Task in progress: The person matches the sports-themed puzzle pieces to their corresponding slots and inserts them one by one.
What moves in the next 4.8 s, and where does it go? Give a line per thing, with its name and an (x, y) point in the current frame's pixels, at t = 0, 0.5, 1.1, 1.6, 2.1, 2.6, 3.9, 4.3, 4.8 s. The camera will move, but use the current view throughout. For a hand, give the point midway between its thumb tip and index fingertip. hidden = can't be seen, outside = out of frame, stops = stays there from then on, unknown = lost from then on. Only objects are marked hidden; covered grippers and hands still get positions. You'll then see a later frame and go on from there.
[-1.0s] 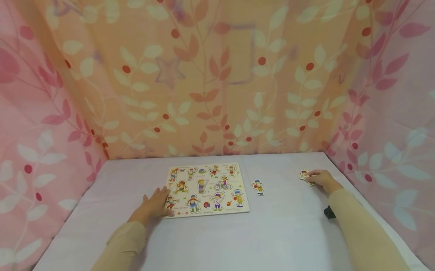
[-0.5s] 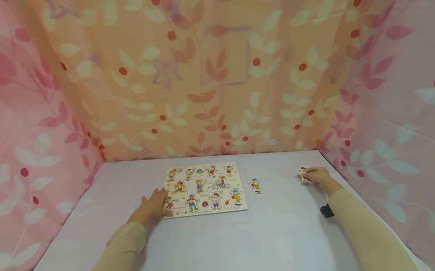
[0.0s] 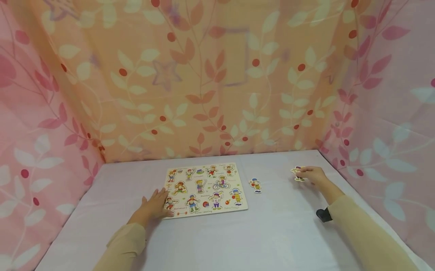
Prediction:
puzzle piece of child in purple cap and shorts: (294, 174) (285, 173) (271, 175) (260, 178) (249, 183) (240, 186) (225, 197) (219, 200) (216, 201)

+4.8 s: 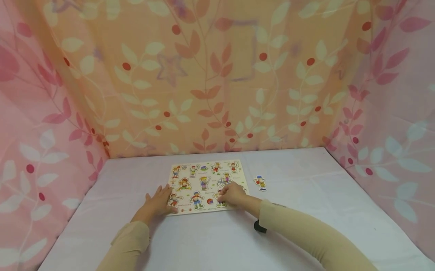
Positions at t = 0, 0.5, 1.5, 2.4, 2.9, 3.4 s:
puzzle piece of basketball player in blue cap: (260, 182) (260, 182) (260, 182) (261, 183) (258, 185) (253, 188)
right hand: (219, 200) (235, 188) (260, 181) (260, 184) (256, 186) (251, 188)

